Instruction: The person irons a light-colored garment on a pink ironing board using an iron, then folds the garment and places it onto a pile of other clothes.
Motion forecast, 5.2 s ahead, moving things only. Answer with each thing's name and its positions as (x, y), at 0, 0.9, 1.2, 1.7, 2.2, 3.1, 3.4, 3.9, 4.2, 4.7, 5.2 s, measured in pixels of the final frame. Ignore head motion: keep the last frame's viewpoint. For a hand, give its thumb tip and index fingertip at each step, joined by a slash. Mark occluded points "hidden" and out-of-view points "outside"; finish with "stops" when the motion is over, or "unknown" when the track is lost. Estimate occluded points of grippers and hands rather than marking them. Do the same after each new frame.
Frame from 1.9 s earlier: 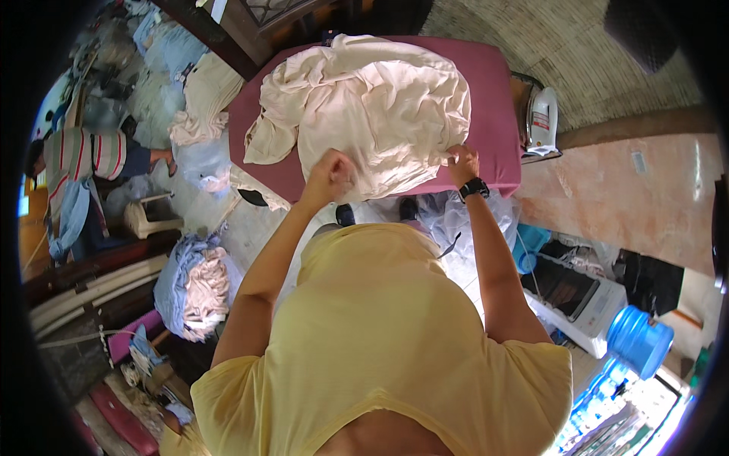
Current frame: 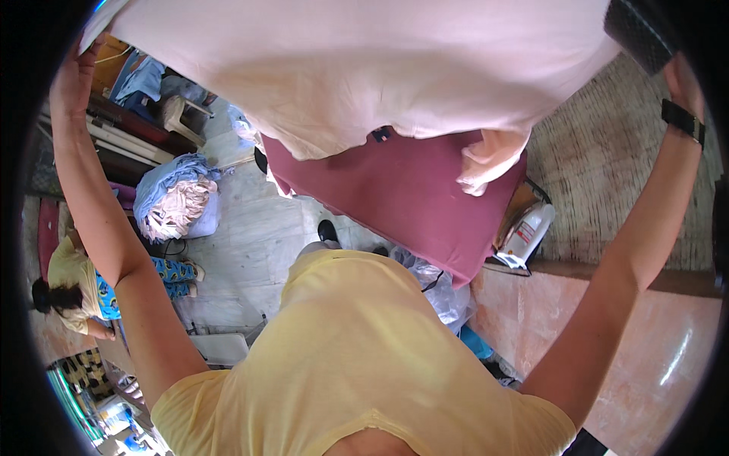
cream shirt: hidden (166, 88) (345, 114) (397, 166) (398, 158) (393, 156) (390, 148) (395, 152) (399, 160) (405, 170) (399, 155)

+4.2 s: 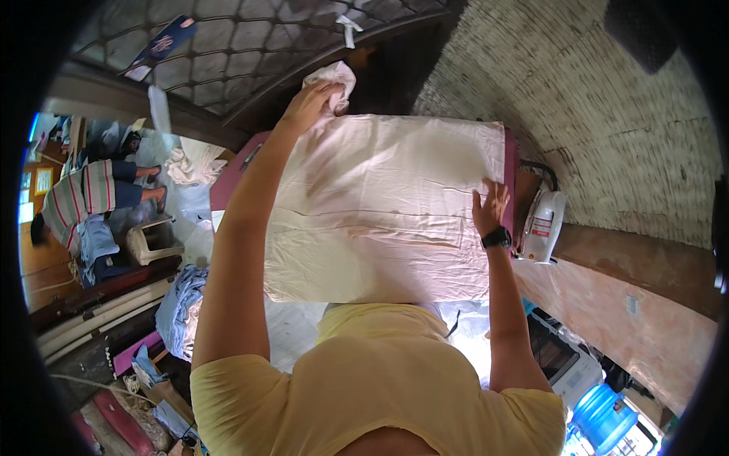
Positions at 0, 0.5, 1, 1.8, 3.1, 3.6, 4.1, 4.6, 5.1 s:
cream shirt: (385, 209) (394, 209) (381, 208) (373, 213) (382, 215) (387, 216) (390, 216) (353, 229) (353, 229)
left hand: (327, 98)/(339, 89) (289, 117)/(287, 116) (278, 191)/(263, 183) (270, 264)/(265, 265) (357, 233)/(369, 216) (378, 242)/(386, 227) (390, 243)/(386, 220) (318, 294)/(304, 287) (315, 365)/(318, 368)
right hand: (474, 193)/(485, 180) (497, 133)/(508, 131) (500, 199)/(512, 190) (497, 253)/(512, 250) (408, 239)/(402, 220) (434, 242)/(436, 229) (442, 248)/(445, 240) (440, 240)/(445, 232) (308, 278)/(304, 272)

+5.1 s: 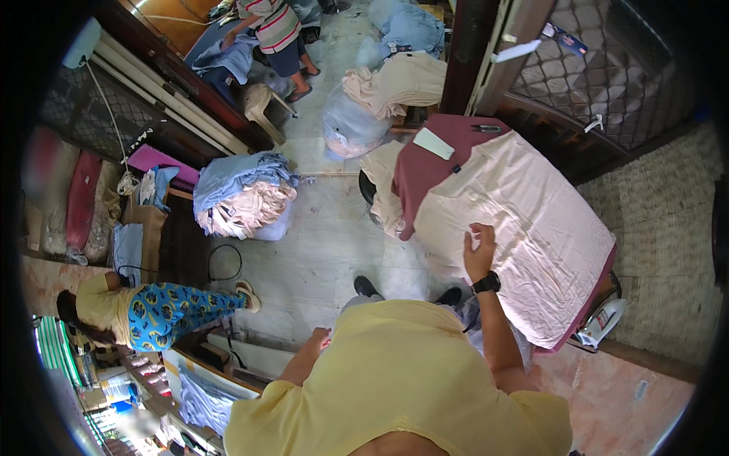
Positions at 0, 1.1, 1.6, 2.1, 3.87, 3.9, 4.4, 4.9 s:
left hand: (327, 326)/(328, 331) (290, 171)/(293, 176) (321, 105)/(325, 111) (366, 102)/(368, 113) (378, 85)/(381, 88) (378, 84)/(380, 87) (375, 99)/(378, 101) (371, 102)/(376, 103)
right hand: (467, 234)/(471, 226) (356, 125)/(369, 138) (399, 109)/(404, 131) (413, 108)/(420, 130) (450, 100)/(446, 109) (450, 100)/(446, 109) (463, 110)/(467, 126) (461, 94)/(461, 109)

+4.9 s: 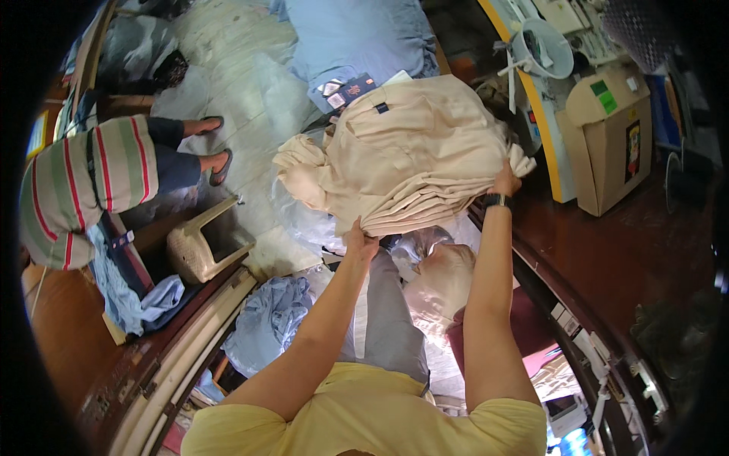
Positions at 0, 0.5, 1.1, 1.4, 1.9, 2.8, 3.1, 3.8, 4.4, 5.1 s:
stack of cream shirts: (404, 154) (392, 169) (181, 275) (143, 288) (98, 181) (121, 8) hidden hidden hidden hidden
left hand: (357, 213)/(366, 212) (279, 205)/(284, 200) (132, 180)/(144, 170) (100, 170)/(114, 151) (91, 107)/(98, 102) (115, 36)/(123, 29) (112, 34)/(117, 32) unknown
right hand: (504, 154)/(502, 170) (513, 175)/(534, 164) outside outside (97, 300)/(137, 320) unknown

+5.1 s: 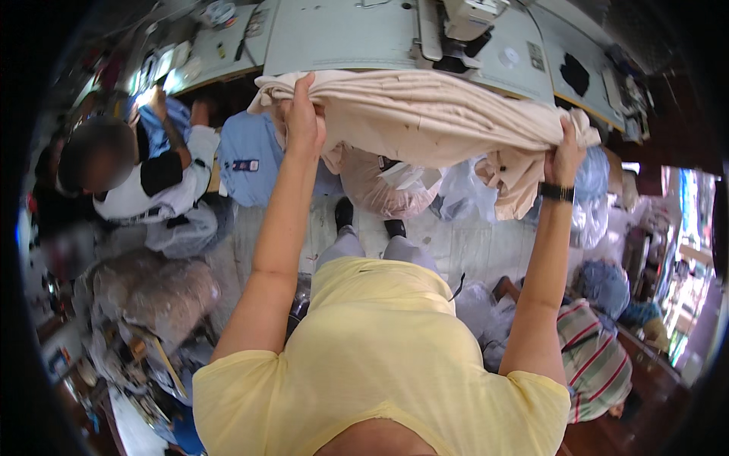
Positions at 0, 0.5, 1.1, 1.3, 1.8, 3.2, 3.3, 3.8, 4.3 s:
stack of cream shirts: (421, 116) (419, 106) (399, 154) (397, 154) (389, 156) (405, 156) stops
left hand: (311, 74)/(305, 72) (331, 91)/(324, 78) (331, 182)/(333, 180) (335, 190)/(344, 191) (334, 194)/(340, 193) (393, 217)/(394, 194) (387, 221)/(389, 198) (389, 212)/(374, 197) (475, 202)/(469, 201)
right hand: (562, 118)/(568, 112) (537, 145)/(537, 138) (472, 200)/(475, 198) (464, 206)/(464, 205) (432, 208)/(433, 208) (471, 304)/(472, 303) (485, 300)/(483, 299) (643, 232)/(627, 232) (547, 286)/(543, 290)

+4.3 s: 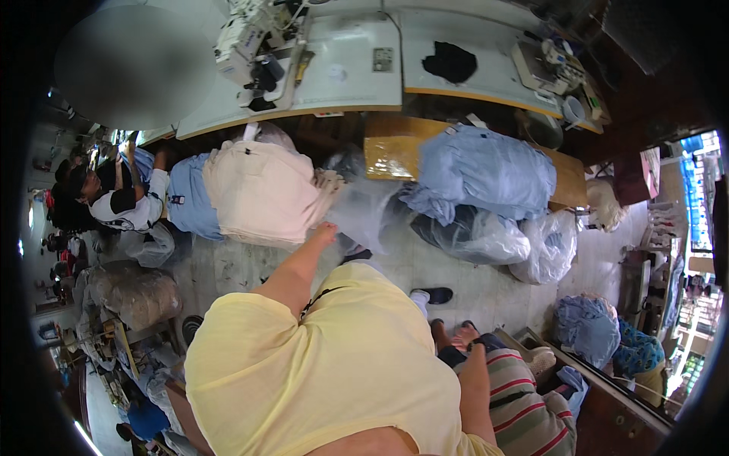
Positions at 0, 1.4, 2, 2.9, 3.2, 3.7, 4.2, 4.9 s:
cream shirt: hidden (642, 146) (642, 146) (642, 146) (642, 146) (640, 141) (628, 139) (641, 139)
left hand: (336, 227)/(335, 227) (525, 225)/(520, 224) (550, 268)/(546, 269) (645, 184)/(638, 180) (646, 183)/(640, 180) (640, 190)/(637, 192) (649, 189)/(647, 192) (651, 167)/(652, 162)
right hand: (461, 327)/(454, 331) (561, 330)/(559, 331) (600, 321)/(598, 321) (638, 262)/(636, 262) (644, 237)/(643, 237) (642, 166)/(641, 164) (640, 131)/(637, 131) (650, 124)/(649, 119)

